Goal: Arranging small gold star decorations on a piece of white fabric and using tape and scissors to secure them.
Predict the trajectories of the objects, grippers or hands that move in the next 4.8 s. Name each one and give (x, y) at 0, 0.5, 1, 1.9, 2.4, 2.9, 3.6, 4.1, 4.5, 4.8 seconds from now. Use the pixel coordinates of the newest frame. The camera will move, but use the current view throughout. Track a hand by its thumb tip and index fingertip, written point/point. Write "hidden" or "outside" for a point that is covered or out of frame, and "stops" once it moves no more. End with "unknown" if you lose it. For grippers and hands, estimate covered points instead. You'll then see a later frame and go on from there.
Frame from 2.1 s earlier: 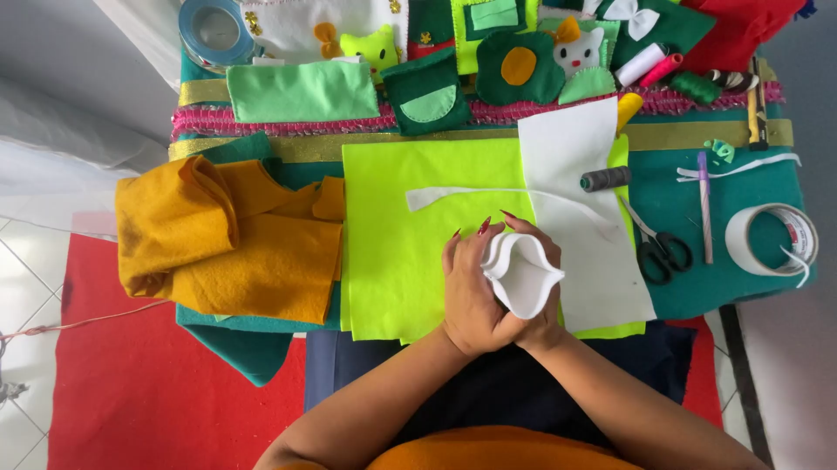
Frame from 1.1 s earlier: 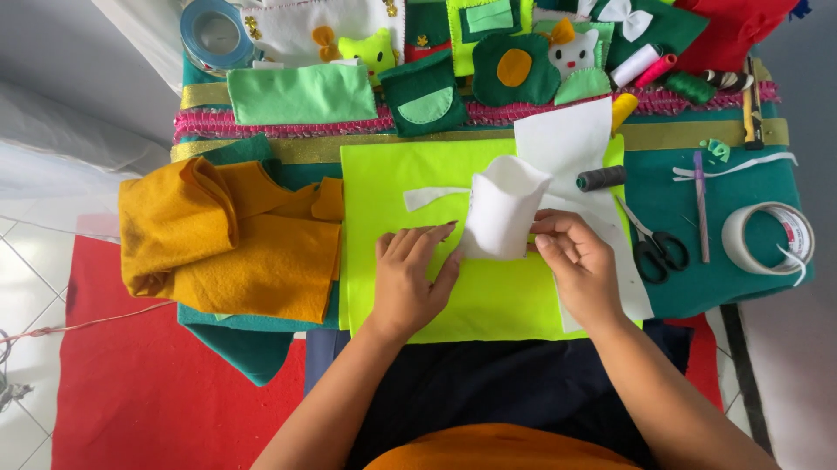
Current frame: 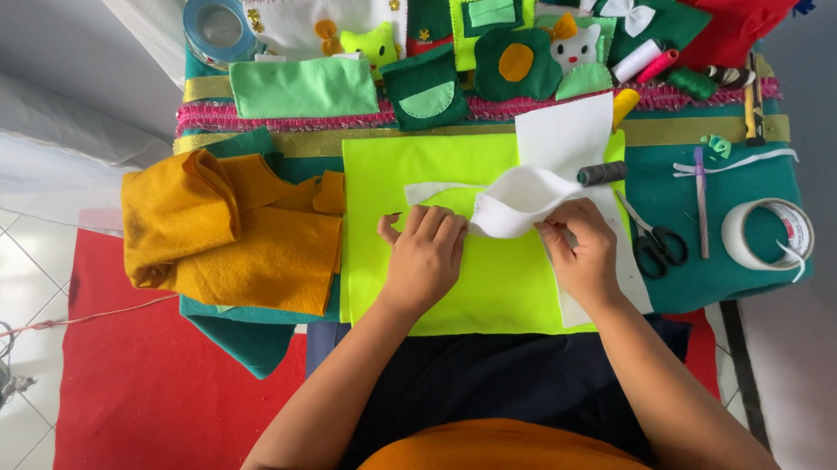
white stitched felt pouch: (521, 204) (520, 196) (504, 234) (504, 234) (499, 246) (500, 248) (498, 241) stops
white felt strip: (451, 187) (451, 187) (451, 187) (451, 187) (451, 187) (490, 184) (496, 284) (491, 277) (502, 280) (471, 261)
left hand: (460, 227)/(458, 228) (457, 225)/(455, 225) (453, 241)/(445, 256) (474, 234)/(456, 203) (488, 261)/(470, 202) (501, 267)/(495, 221) (537, 339)/(522, 251) (521, 306)/(498, 226) (490, 294)/(496, 234) (441, 238)/(448, 229)
right hand: (538, 214)/(547, 220) (539, 214)/(551, 224) (572, 216)/(564, 229) (560, 209)/(557, 215) (528, 222)/(539, 235) (547, 205)/(553, 202) (518, 286)/(514, 274) (519, 275)/(500, 270) (510, 303)/(497, 311) (510, 277)/(506, 294)

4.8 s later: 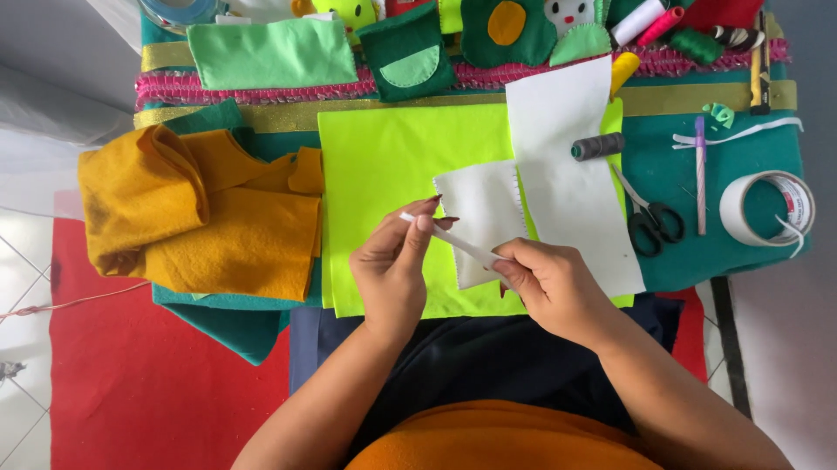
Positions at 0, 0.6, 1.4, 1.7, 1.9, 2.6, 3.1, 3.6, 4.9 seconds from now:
white felt strip: (455, 242) (321, 103) stops
blue ribbon roll: (178, 5) (178, 5) (178, 5) (178, 5) (178, 5) (178, 5) (178, 5) (178, 5) (130, 12)
left hand: (423, 217)/(431, 207) (249, 106)/(241, 81) (388, 166)/(368, 134) (413, 179)/(387, 131) (416, 178)/(383, 125) (414, 179)/(381, 133) (413, 180)/(383, 136) (333, 119)/(303, 81) (98, 11)/(120, 27)
right hand: (497, 257)/(494, 275) (527, 257)/(522, 257) (597, 201)/(597, 202) (584, 198)/(585, 189) (575, 204)/(579, 193) (575, 206)/(575, 205) (576, 206)/(575, 208) (574, 209)/(575, 207) (564, 210)/(571, 207)

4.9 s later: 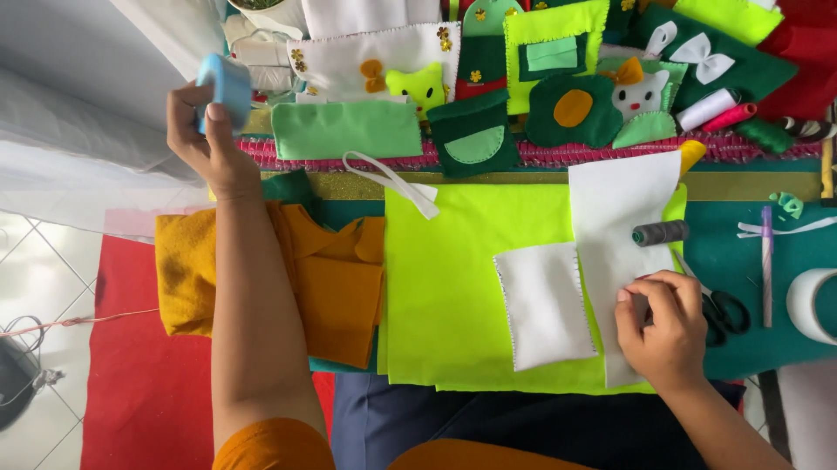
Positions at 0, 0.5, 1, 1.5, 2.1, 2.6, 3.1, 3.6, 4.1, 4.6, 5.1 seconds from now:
blue ribbon roll: (225, 94) (304, 178) (304, 178) (304, 178) (302, 177) (247, 105) (249, 58) (256, 66) stops
green thread spool: (765, 134) (765, 134) (765, 134) (765, 134) (765, 134) (765, 134) (765, 134) (765, 134) (779, 124) (772, 152) (751, 183)
left hand: (209, 109)/(218, 112) (224, 70)/(230, 87) (268, 75)/(267, 29) (235, 60)/(246, 22) (322, 193)/(282, 173) (264, 129)/(242, 117) (289, 84)/(220, 43) (348, 242)/(280, 197) (332, 268)/(269, 234) stops
right hand: (624, 291)/(631, 288) (628, 293)/(634, 290) (626, 291)/(634, 288) (625, 291)/(633, 288) (623, 292)/(629, 291) (621, 293)/(629, 290) (620, 293)/(628, 290) (765, 232)/(769, 232) (767, 139)/(799, 119) (764, 168)/(783, 143) (739, 121)/(771, 111)

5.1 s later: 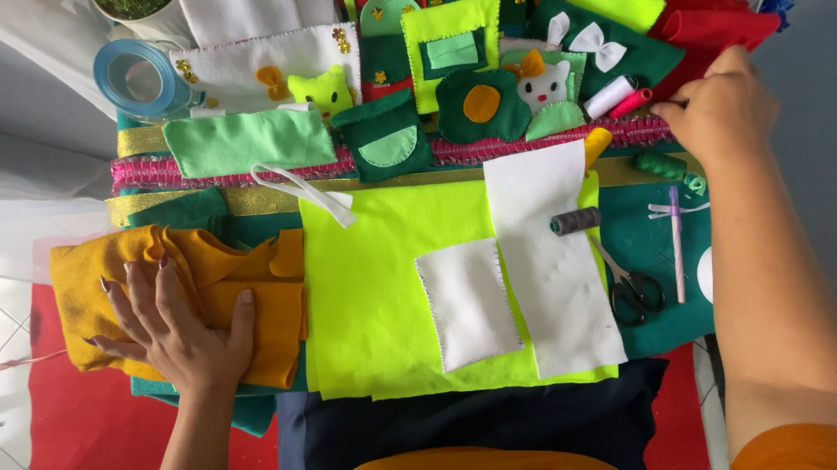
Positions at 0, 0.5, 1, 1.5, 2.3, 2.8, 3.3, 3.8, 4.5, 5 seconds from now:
gold star sequin: hidden hidden hidden (692, 90) hidden hidden hidden (447, 276) (446, 269) (448, 266)
left hand: (242, 288)/(169, 262) (242, 290)/(167, 263) (243, 290)/(166, 265) (242, 288)/(166, 265) (407, 340)/(353, 296) (505, 376)/(517, 301) (503, 374)/(517, 304) (500, 389)/(495, 348) (453, 292)/(422, 245) (454, 273)/(425, 220)
right hand: (649, 105)/(676, 94) (648, 109)/(691, 77) (653, 103)/(683, 98) (698, 82)/(705, 85) (571, 238)/(574, 247) (547, 269)/(563, 268) (565, 259)/(565, 264) (459, 270)/(454, 262) (472, 260)/(463, 257) (462, 265)/(459, 243)

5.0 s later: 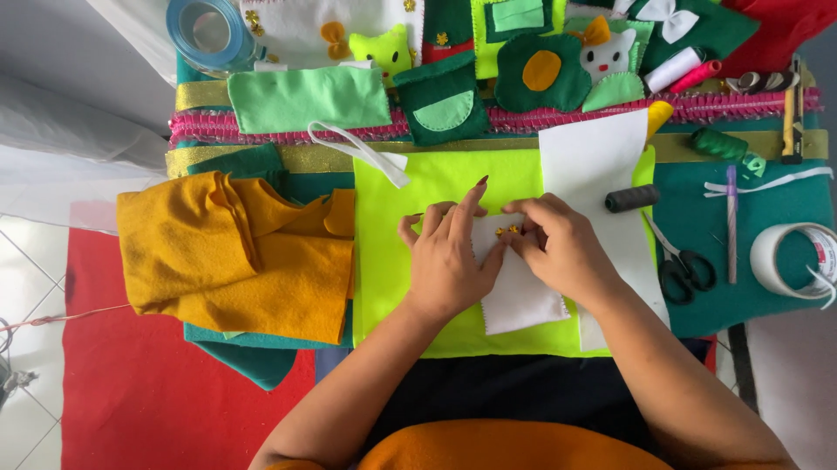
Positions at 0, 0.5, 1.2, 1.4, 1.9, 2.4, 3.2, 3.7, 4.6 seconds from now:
left hand: (503, 240)/(481, 183) (471, 252)/(472, 184) (475, 244)/(473, 188) (478, 239)/(473, 185) (484, 237)/(474, 184) (492, 237)/(478, 185) (510, 247)/(497, 204) stops
right hand: (508, 235)/(507, 212) (505, 236)/(504, 228) (525, 227)/(528, 220) (516, 234)/(517, 225) (507, 234)/(505, 222) (517, 235)/(516, 221) (749, 84)/(753, 80) (712, 105)/(739, 69) (740, 73)/(737, 70)

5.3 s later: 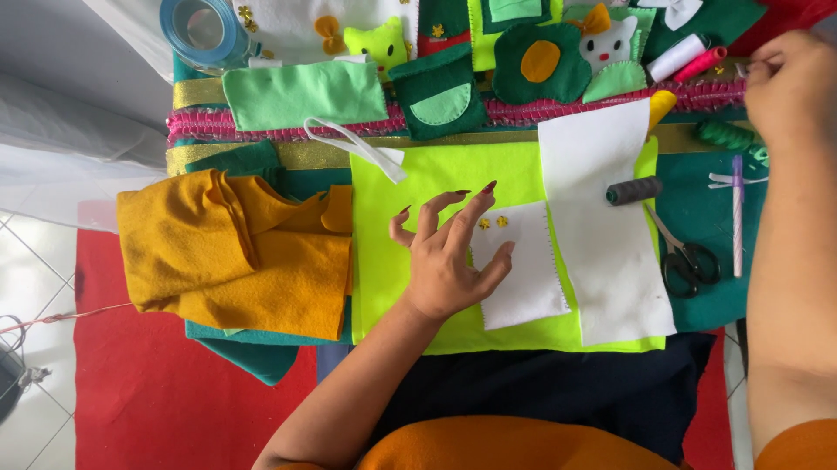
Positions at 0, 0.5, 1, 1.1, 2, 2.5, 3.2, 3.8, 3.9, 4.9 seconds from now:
gold star sequin: hidden hidden hidden hidden hidden hidden hidden hidden (744, 59) (529, 215)
left hand: (506, 241)/(490, 200) (505, 241)/(488, 202) (504, 240)/(487, 200) (504, 241)/(487, 201) (488, 231)/(483, 201) (488, 232)/(482, 200) (490, 232)/(482, 199) (483, 229)/(477, 195) (469, 224)/(468, 187) (485, 224)/(466, 177)
right hand: (757, 61)/(754, 60) (683, 117)/(683, 101) (569, 213)/(577, 202) (645, 146)/(660, 132) (732, 83)/(746, 68) (738, 83)/(747, 71) (739, 77)/(761, 71) (763, 41)/(775, 51) (748, 60)/(765, 53) (544, 209)/(542, 202)

